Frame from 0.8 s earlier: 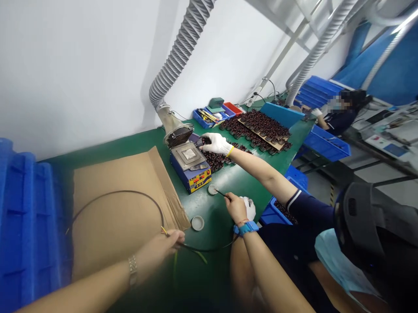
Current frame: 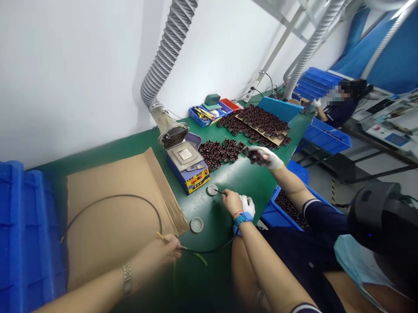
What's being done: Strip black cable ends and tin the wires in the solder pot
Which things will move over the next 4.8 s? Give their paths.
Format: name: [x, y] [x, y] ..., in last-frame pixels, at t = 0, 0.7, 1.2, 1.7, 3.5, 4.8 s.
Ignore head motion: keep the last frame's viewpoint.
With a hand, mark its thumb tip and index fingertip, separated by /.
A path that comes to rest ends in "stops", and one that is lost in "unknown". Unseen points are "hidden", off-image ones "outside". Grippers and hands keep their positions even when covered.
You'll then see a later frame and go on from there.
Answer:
black cable with stripped ends: [209, 251] [190, 215] [190, 218] [185, 231] [229, 306] hidden
black cable with stripped ends: [118, 196] [118, 196] [118, 196] [118, 196] [175, 213] hidden
left hand: [183, 237]/[181, 249] [160, 209]/[163, 214] [160, 211]/[162, 217] [160, 213]/[163, 221] outside unknown

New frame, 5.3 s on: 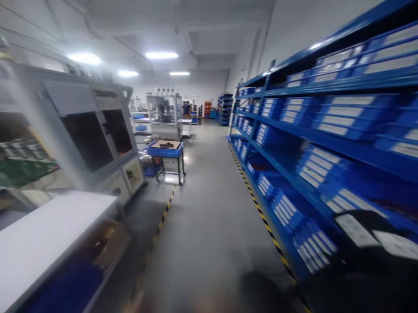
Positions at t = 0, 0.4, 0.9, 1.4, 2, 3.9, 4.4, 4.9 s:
black cable with stripped ends: [261, 253] [216, 192] [192, 160] [201, 143] [208, 131] [220, 115] stops
black cable with stripped ends: hidden hidden [170, 161] [198, 142] [208, 132] [220, 116] stops

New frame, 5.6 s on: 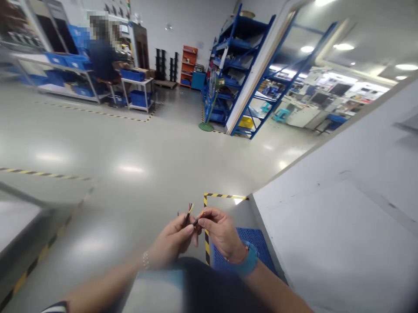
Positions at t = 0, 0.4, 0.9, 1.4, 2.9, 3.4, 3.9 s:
black cable with stripped ends: [196, 224] [234, 144] [248, 115] [269, 110] [376, 135] outside outside
black cable with stripped ends: [187, 221] [229, 143] [245, 115] [268, 110] [377, 134] outside outside
left hand: [194, 226]/[195, 227] [234, 145]/[233, 147] [247, 116]/[247, 118] [270, 110]/[269, 113] [377, 134]/[373, 136] outside outside
right hand: [199, 223]/[200, 221] [237, 141]/[237, 143] [249, 112]/[250, 115] [271, 108]/[269, 109] [385, 133]/[380, 134] outside outside

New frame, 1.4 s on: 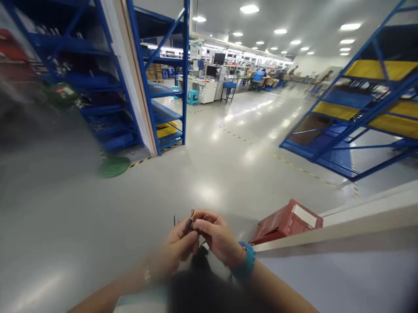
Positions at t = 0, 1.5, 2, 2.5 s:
black cable with stripped ends: [194, 230] [317, 118] [358, 121] outside
black cable with stripped ends: [188, 226] [316, 117] [357, 121] outside
left hand: [197, 232]/[200, 230] [315, 116]/[313, 120] [358, 119]/[358, 123] outside
right hand: [196, 224]/[191, 223] [323, 113]/[317, 115] [368, 144]/[363, 148] outside

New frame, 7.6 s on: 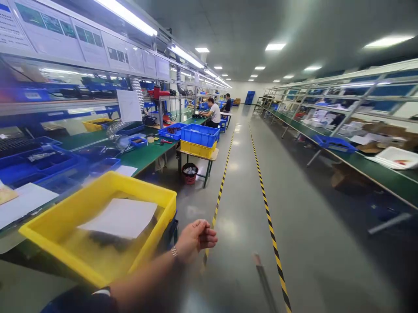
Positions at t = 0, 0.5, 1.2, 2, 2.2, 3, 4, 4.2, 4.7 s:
black cable with stripped ends: hidden hidden [199, 130] [154, 132] [150, 132] [145, 126] stops
black cable with stripped ends: hidden hidden [199, 135] [156, 141] [153, 132] stops
small black strain-relief grommet: hidden hidden hidden hidden hidden [130, 148] [144, 139] stops
left hand: [207, 219]/[207, 227] [199, 167]/[200, 175] [183, 150]/[184, 153] [134, 155]/[136, 157] [114, 161]/[113, 164] [129, 148]/[128, 150] [145, 140]/[145, 141] [146, 139]/[146, 140] [148, 140]/[148, 140]

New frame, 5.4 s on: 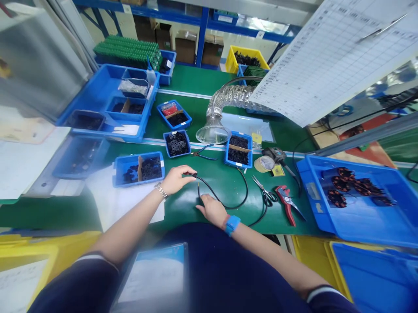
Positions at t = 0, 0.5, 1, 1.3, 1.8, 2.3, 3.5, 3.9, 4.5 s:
black cable with stripped ends: [232, 208] [213, 212] [219, 210] stops
black cable with stripped ends: [245, 225] [236, 223] [237, 222] [234, 220] [229, 219] [230, 222] [228, 225] [232, 216] [231, 224]
small black strain-relief grommet: [195, 176] [188, 180] stops
small black strain-relief grommet: hidden hidden hidden hidden [192, 194] [195, 202] [204, 221] [214, 226] [198, 204]
left hand: [195, 179]/[196, 175] [188, 184]/[192, 181] [140, 168]/[138, 169] [138, 170]/[136, 169] [192, 194]/[193, 190] [196, 208]/[199, 202] [199, 226]/[202, 213] [211, 229]/[216, 221] [197, 201]/[198, 201]
right hand: [199, 206]/[200, 202] [197, 212]/[197, 210] [209, 206]/[206, 202] [212, 207]/[209, 202] [212, 214]/[206, 208] [214, 218]/[205, 213] [208, 225]/[204, 230] [213, 228]/[207, 230] [204, 210]/[198, 206]

